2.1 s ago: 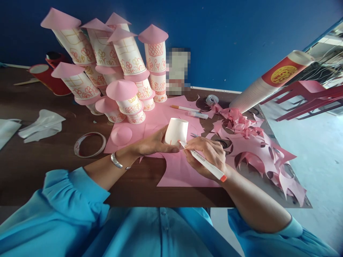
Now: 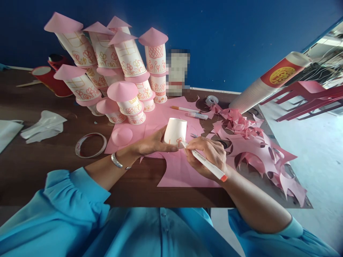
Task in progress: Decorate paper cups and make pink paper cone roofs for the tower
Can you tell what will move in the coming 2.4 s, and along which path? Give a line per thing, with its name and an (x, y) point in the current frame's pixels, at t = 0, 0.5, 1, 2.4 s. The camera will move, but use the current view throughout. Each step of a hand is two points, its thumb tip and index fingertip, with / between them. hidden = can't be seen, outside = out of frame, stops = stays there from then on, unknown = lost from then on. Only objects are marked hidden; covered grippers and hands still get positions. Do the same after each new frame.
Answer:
white marker with red end: (204, 161) (205, 160) (205, 162) (216, 146)
left hand: (181, 150)/(182, 133) (182, 149)/(183, 133) (182, 148)/(182, 134) (177, 144)/(185, 127)
right hand: (187, 147)/(189, 153) (189, 145)/(190, 152) (188, 146)/(189, 153) (197, 138)/(198, 136)

